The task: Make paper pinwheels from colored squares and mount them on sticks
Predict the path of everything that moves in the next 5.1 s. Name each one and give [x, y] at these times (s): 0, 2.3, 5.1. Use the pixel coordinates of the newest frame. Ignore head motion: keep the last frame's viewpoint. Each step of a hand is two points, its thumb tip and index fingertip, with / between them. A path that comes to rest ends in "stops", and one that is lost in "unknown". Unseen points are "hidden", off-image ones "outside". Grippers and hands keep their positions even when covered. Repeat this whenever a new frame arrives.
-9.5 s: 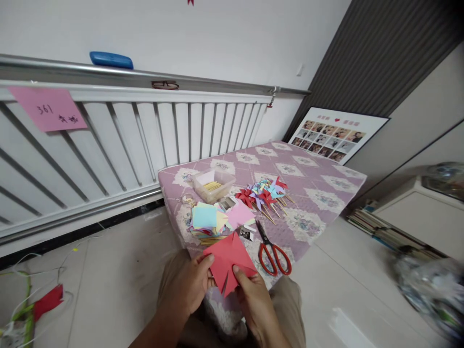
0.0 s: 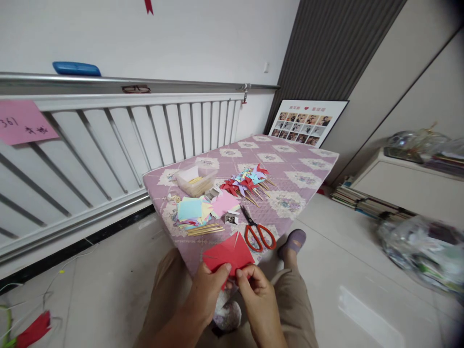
red paper pinwheel square: [228, 257] [233, 268] [223, 259]
right hand: [236, 266]/[238, 281] [230, 268]/[230, 268] [233, 268]/[233, 280]

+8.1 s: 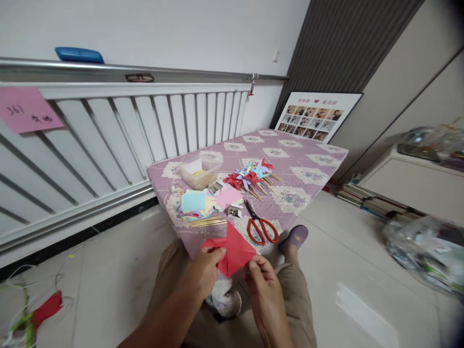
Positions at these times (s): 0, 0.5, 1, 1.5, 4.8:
red paper pinwheel square: [231, 250] [225, 251] [229, 251] [230, 253] [234, 266]
left hand: [230, 248]/[231, 244] [223, 250]/[223, 243] [229, 254]/[228, 250] [231, 257]/[231, 253] [229, 270]/[232, 271]
right hand: [248, 260]/[248, 258] [232, 278]/[227, 264] [232, 269]/[229, 271] [234, 262]/[234, 273] [240, 267]/[244, 277]

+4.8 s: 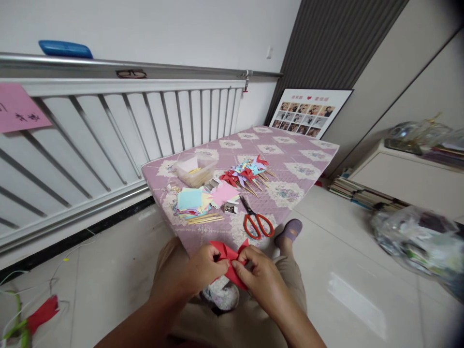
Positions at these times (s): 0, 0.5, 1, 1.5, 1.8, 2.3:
red paper pinwheel square: [231, 260] [232, 260] [230, 262] [224, 256] [221, 249] [215, 221]
left hand: [227, 264]/[230, 265] [229, 263]/[230, 263] [228, 264]/[231, 264] [224, 257]/[226, 256] [219, 249]/[221, 249] [214, 224]/[213, 227]
right hand: [237, 260]/[242, 270] [237, 259]/[242, 229] [235, 261]/[239, 230] [229, 256]/[233, 229] [224, 247]/[228, 227] [234, 209]/[232, 213]

